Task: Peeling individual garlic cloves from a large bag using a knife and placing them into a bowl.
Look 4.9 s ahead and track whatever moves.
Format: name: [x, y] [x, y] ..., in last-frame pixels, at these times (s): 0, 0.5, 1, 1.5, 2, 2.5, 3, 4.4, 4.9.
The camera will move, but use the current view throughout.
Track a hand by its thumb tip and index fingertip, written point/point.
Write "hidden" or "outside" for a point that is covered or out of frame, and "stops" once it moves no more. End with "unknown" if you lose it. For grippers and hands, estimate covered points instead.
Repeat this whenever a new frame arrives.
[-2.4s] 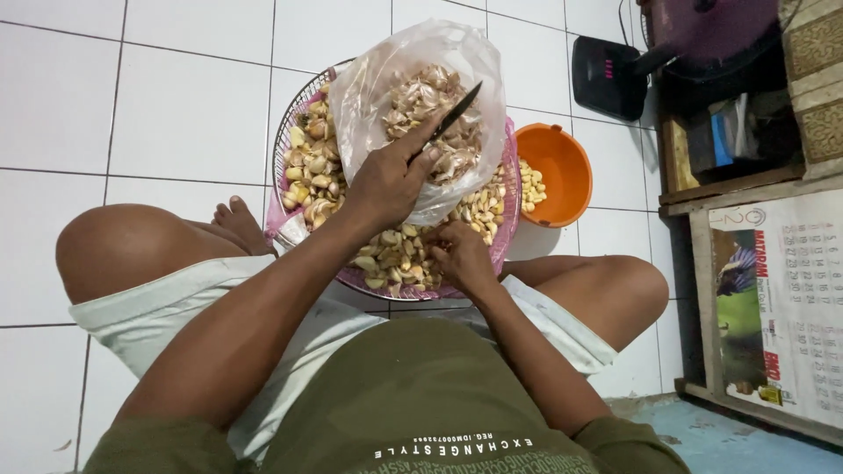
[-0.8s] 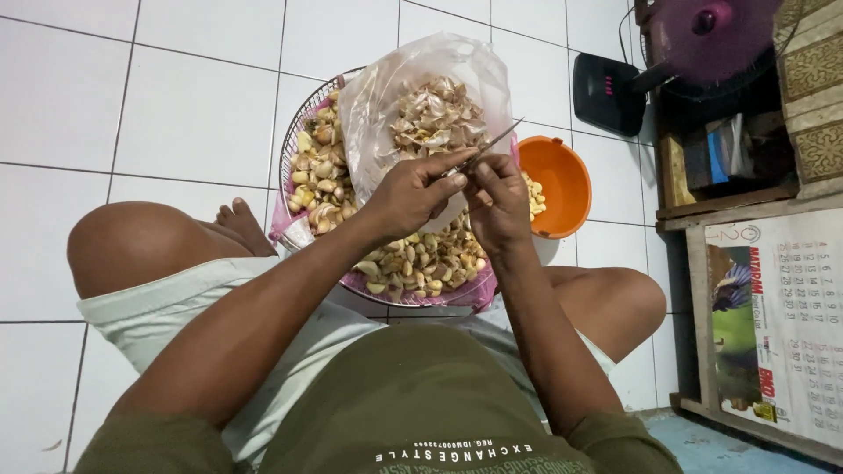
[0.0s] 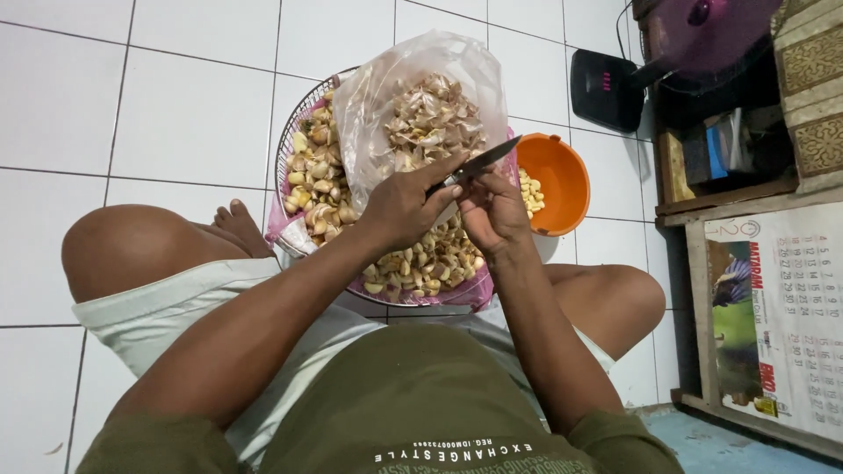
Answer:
small black knife: [474, 165] [470, 155] [474, 154] [467, 146] [455, 133] [456, 138] [460, 127] [479, 171] [462, 139]
garlic clove: [469, 183] [467, 176] [465, 167] [473, 168] [568, 167] hidden hidden hidden hidden
garlic clove: hidden hidden hidden hidden hidden hidden [508, 185] [480, 163] [517, 167]
left hand: [455, 188]/[463, 154] [455, 178]/[464, 149] [454, 185]/[449, 127] [448, 171]/[468, 138] [444, 160]/[445, 122] [442, 163]/[451, 128] [445, 163]/[464, 129] [461, 193]/[474, 154] [447, 175]/[460, 135]
right hand: [475, 176]/[482, 162] [473, 162]/[477, 153] [463, 177]/[474, 163] [476, 171]/[484, 161] [571, 163]/[589, 150] [428, 251]/[427, 237] [515, 193]/[519, 186] [485, 168]/[479, 162] [518, 171]/[517, 173]

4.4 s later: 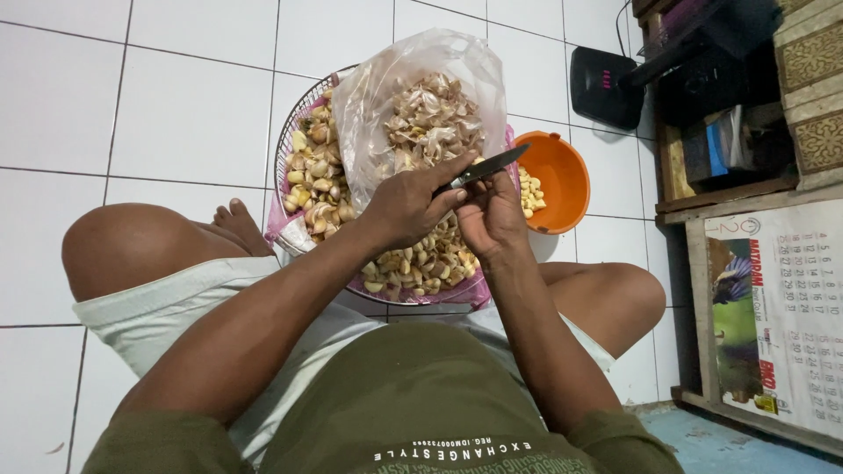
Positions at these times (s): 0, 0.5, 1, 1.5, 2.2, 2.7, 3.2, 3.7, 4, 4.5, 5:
small black knife: [478, 170] [461, 138] [457, 128] [458, 137] [482, 170] [479, 161] [472, 153] [472, 154] [469, 146] [461, 136] [470, 141]
garlic clove: [479, 162] [517, 165] hidden hidden hidden hidden hidden hidden hidden hidden hidden
left hand: [461, 192]/[473, 152] [447, 174]/[459, 134] [442, 157]/[448, 123] [443, 165]/[447, 131] [459, 193]/[473, 147] [460, 181]/[472, 151] [457, 174]/[458, 131] [453, 179]/[462, 145] [450, 170]/[458, 143] [442, 156]/[454, 135] [447, 170]/[462, 136]
right hand: [485, 167]/[479, 161] [517, 169]/[517, 171] [442, 233]/[447, 222] [414, 248]/[418, 239] [492, 152]/[487, 161] [483, 158]/[477, 152] [476, 159]/[479, 151] [468, 160]/[472, 147] [467, 160]/[472, 145] [471, 164]/[474, 141] [474, 155]/[475, 144]

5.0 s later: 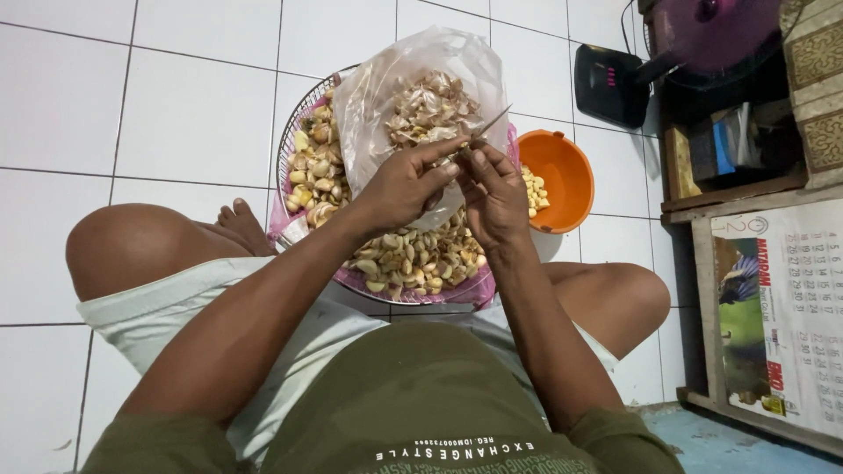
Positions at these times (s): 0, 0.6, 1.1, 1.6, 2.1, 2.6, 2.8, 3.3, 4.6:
small black knife: [470, 140] [477, 150] [465, 132] [470, 153] [470, 143] [468, 149] [473, 157] [471, 161] [468, 143]
garlic clove: [466, 150] [469, 150] [468, 157] [466, 157] [466, 165] [461, 172] hidden hidden [460, 160]
right hand: [475, 154]/[475, 143] [473, 162]/[482, 140] [469, 165]/[480, 145] [468, 168]/[474, 147] [479, 159]/[473, 154] [473, 164]/[474, 160] [474, 163]/[477, 163] [473, 168]/[472, 166] [471, 160]/[470, 152]

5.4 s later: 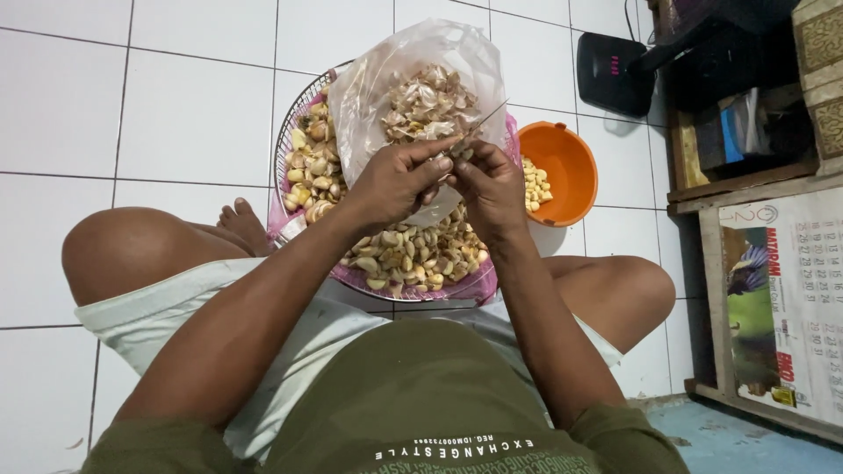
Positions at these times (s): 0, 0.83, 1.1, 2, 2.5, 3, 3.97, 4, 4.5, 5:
small black knife: [468, 136] [450, 115] [437, 112] [458, 123] [470, 128] [458, 109] [452, 130] [453, 136] [453, 134] [446, 117]
garlic clove: [462, 153] [593, 165] hidden hidden hidden hidden hidden hidden hidden hidden
garlic clove: hidden hidden hidden [467, 192] [451, 162] [437, 134] hidden hidden hidden [444, 139]
left hand: [439, 163]/[448, 139] [430, 146]/[436, 108] [427, 139]/[441, 103] [438, 160]/[454, 128] [448, 159]/[464, 122] [433, 147]/[448, 113] [435, 157]/[443, 121] [439, 159]/[447, 122] [436, 160]/[442, 129] [430, 146]/[440, 114]
right hand: [457, 162]/[465, 147] [595, 145]/[603, 137] [534, 176]/[537, 176] [462, 194]/[470, 177] [458, 145]/[468, 137] [448, 135]/[449, 123] [447, 139]/[449, 126] [449, 138]/[451, 126] [446, 143]/[454, 129] [445, 142]/[459, 115]

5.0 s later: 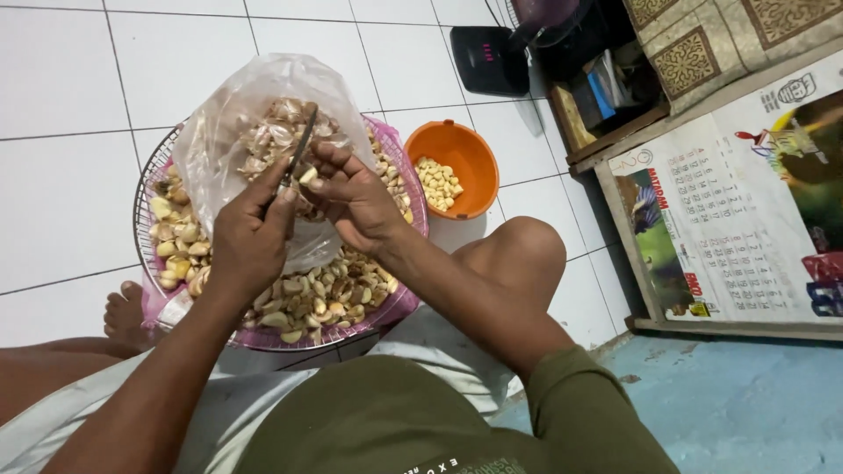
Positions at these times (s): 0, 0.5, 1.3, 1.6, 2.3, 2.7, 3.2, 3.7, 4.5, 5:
small black knife: [295, 158] [288, 158] [300, 170] [302, 173] [302, 175] [307, 164] [327, 189] [331, 189] [308, 161] [317, 176]
garlic clove: hidden hidden hidden hidden hidden [321, 246] hidden hidden [326, 202] [333, 200]
left hand: [287, 192]/[289, 156] [280, 187]/[279, 152] [295, 201]/[285, 168] [300, 207]/[289, 162] [293, 205]/[290, 168] [297, 208]/[306, 167] [312, 219]/[306, 166] [314, 219]/[313, 172] [291, 190]/[298, 158] [306, 208]/[303, 166]
right hand: [310, 180]/[317, 149] [317, 187]/[320, 156] [306, 324]/[305, 304] [309, 313]/[306, 301] [299, 321]/[307, 307] [328, 245]/[328, 238] [328, 193]/[323, 182] [330, 182]/[321, 178] [316, 178]/[315, 179] [331, 177]/[334, 172]

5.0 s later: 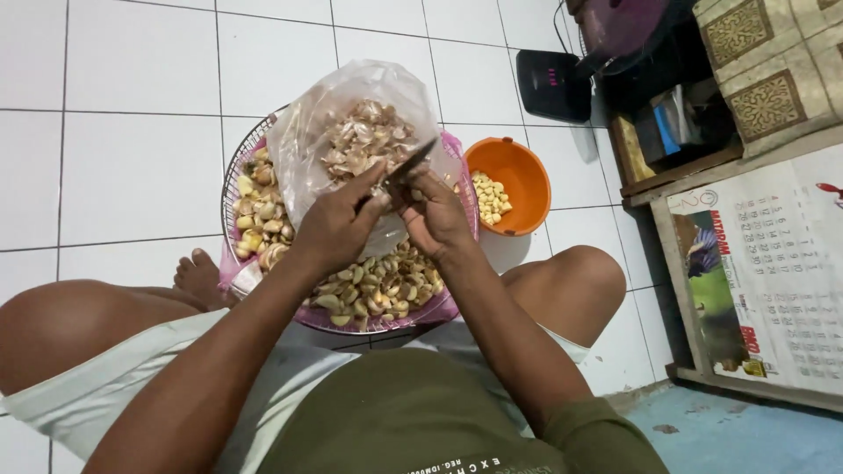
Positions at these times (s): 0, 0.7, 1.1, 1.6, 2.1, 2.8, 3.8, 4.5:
small black knife: [396, 174] [403, 177] [386, 165] [397, 171] [386, 158] [380, 156] [400, 162] [399, 165]
garlic clove: [403, 198] [410, 198] [403, 194] [396, 193] [390, 172] [386, 173] [400, 174] [405, 192]
left hand: [382, 202]/[385, 163] [385, 203]/[394, 173] [386, 203]/[386, 165] [380, 197]/[386, 165] [376, 180]/[383, 151] [369, 178]/[377, 148] [375, 194]/[388, 165] [379, 194]/[389, 166]

